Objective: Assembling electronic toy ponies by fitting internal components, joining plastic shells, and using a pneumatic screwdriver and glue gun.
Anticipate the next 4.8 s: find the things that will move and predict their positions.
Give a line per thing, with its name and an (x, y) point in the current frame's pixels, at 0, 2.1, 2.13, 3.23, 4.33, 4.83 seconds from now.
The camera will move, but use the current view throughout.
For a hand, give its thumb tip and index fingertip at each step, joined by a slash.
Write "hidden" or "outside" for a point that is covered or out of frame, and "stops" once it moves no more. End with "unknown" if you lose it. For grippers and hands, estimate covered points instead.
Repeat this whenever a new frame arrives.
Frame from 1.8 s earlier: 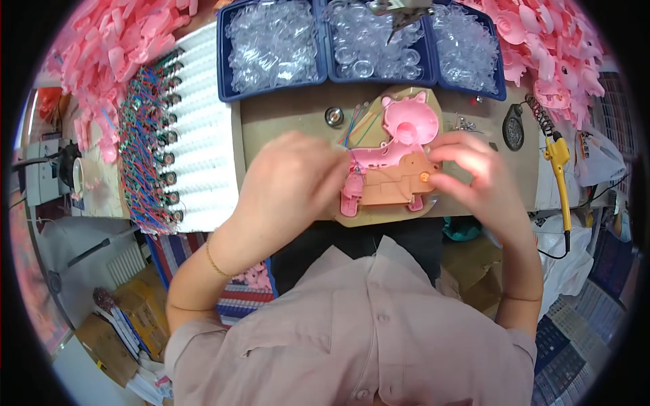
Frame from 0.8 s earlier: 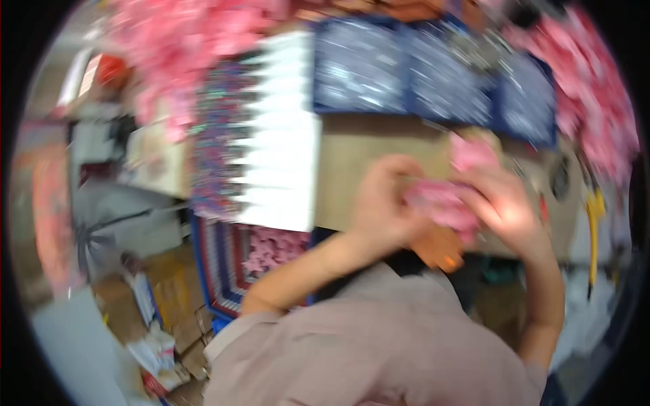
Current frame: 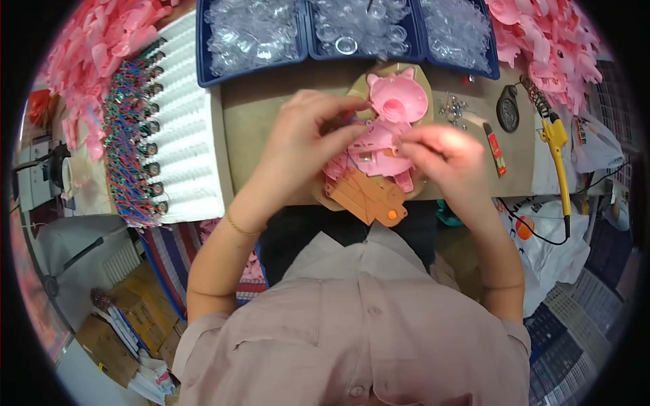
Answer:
orange plastic gearbox module: (370, 198) (371, 162) (371, 162) (391, 152) (378, 155) (378, 155)
small round speaker with coloured wires: hidden (320, 98) (320, 98) (320, 98) (343, 94) (371, 103)
left hand: (355, 130)/(361, 106) (307, 145)/(303, 123) (313, 157)/(310, 133) (371, 177)/(378, 143) (356, 128)/(350, 113) (339, 124)/(339, 107)
right hand: (408, 153)/(404, 148) (398, 178)/(381, 138) (398, 176)/(380, 137) (410, 172)/(413, 137) (359, 95)/(352, 87) (395, 90)/(391, 78)

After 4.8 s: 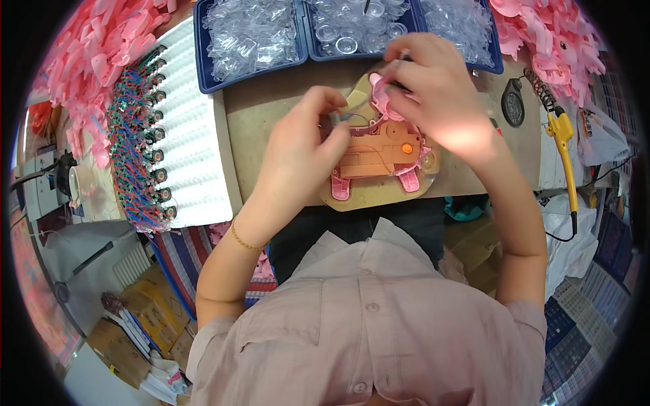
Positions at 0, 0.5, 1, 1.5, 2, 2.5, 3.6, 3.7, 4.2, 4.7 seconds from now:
orange plastic gearbox module: (378, 153) (378, 153) (378, 153) (378, 153) (378, 153) (378, 153) (392, 146) (394, 146) (384, 148) (385, 145)
small round speaker with coloured wires: (368, 101) (373, 128) (381, 123) (389, 110) stops
left hand: (338, 124)/(336, 107) (345, 135)/(348, 118) (337, 136)/(341, 120) (344, 135)/(346, 129) (353, 132)/(354, 129) (355, 131)/(355, 128) (391, 165)/(383, 152) (382, 166)/(381, 153) (356, 173)/(366, 157) (375, 189)/(388, 171)
right hand: (392, 87)/(387, 75) (406, 115)/(395, 95) (398, 108)/(406, 101) (401, 115)/(407, 108) (399, 110)/(397, 100) (420, 134)/(419, 114) (441, 135)/(434, 125) (443, 154)/(440, 147) (437, 175)/(443, 170) (430, 185)/(437, 175)

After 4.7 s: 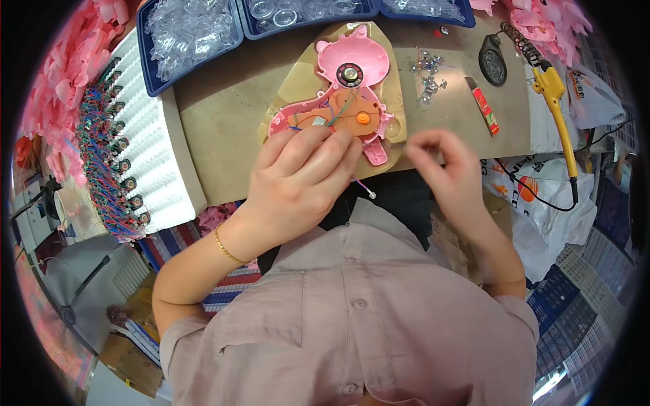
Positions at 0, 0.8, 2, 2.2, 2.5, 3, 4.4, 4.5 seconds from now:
orange plastic gearbox module: (340, 116) (339, 116) (340, 114) (340, 116) (344, 116) (331, 115) (329, 123) (329, 123)
pink pony shell half with blue linkage: hidden hidden hidden hidden hidden hidden (75, 125) (91, 154)
left hand: (338, 166)/(349, 144) (341, 173)/(359, 146) (345, 172)/(349, 156) (346, 175)/(349, 158) (350, 173)/(354, 157) (341, 174)/(350, 151) unknown
right hand: (404, 156)/(410, 144) (394, 125)/(391, 117) (395, 123)/(396, 117) (395, 125)/(395, 117) (400, 125)/(402, 119) (386, 50)/(385, 39) (395, 146)/(404, 122) (395, 151)/(402, 120)

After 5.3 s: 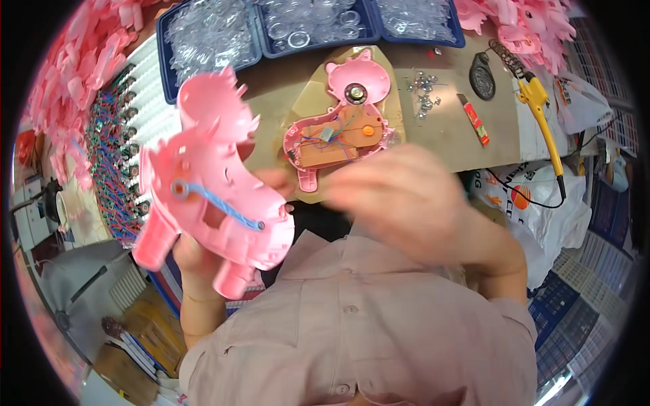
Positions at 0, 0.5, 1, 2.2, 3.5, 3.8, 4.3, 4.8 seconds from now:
pink pony shell half with blue linkage: (213, 193) (251, 146) (273, 126) (295, 126) (370, 121) (335, 120) (320, 117) (322, 115)
left hand: (186, 224)/(252, 149) (244, 167)/(257, 125) (289, 157)/(291, 126) (312, 159)/(297, 135) (322, 168)/(330, 139) (330, 182)/(336, 149) (333, 185)/(327, 150) (335, 176)/(340, 147)
right hand: (361, 215)/(334, 195) (356, 171)/(350, 158) (354, 150)/(350, 143) (326, 150)/(330, 141) (364, 145)/(342, 112) (351, 136)/(355, 126) (381, 160)/(381, 147) (377, 175)/(373, 158)

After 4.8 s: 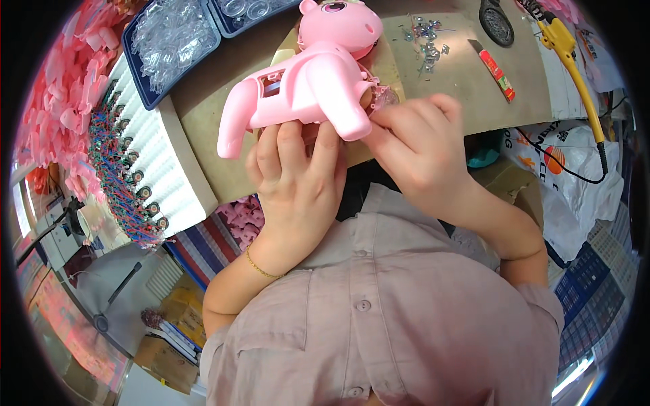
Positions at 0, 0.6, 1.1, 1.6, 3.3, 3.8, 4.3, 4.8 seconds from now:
pink pony shell half with blue linkage: (305, 83) (311, 89) (285, 92) (314, 80) (300, 105) (305, 75) (347, 76) (320, 73)
left hand: (332, 149)/(329, 116) (316, 166)/(343, 134) (323, 169)/(344, 130) (331, 158)/(346, 121) (287, 165)/(275, 133) (330, 146)/(306, 50) (326, 139)/(340, 69) (342, 129)/(330, 71)
right hand: (377, 144)/(367, 125) (411, 89)/(408, 83) (314, 114)/(329, 85) (327, 99)/(319, 35) (369, 127)/(293, 85) (369, 103)/(366, 66) (372, 153)/(361, 176) outside

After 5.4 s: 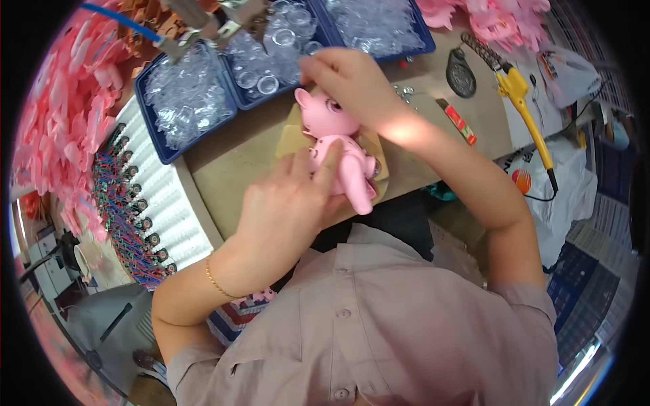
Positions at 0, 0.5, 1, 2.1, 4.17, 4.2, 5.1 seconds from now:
pink pony shell half with blue linkage: (337, 157) (349, 147) stops
pneumatic screwdriver with blue hose: (208, 20) (208, 20) outside outside (406, 35) (401, 38) (276, 96)
left hand: (331, 200)/(334, 147) (335, 191)/(331, 150) (355, 166)/(337, 118) (330, 170)/(333, 117) (196, 85)/(189, 77) (194, 85)/(187, 75) (316, 247)/(314, 239)
right hand: (304, 60)/(308, 74) outside unknown

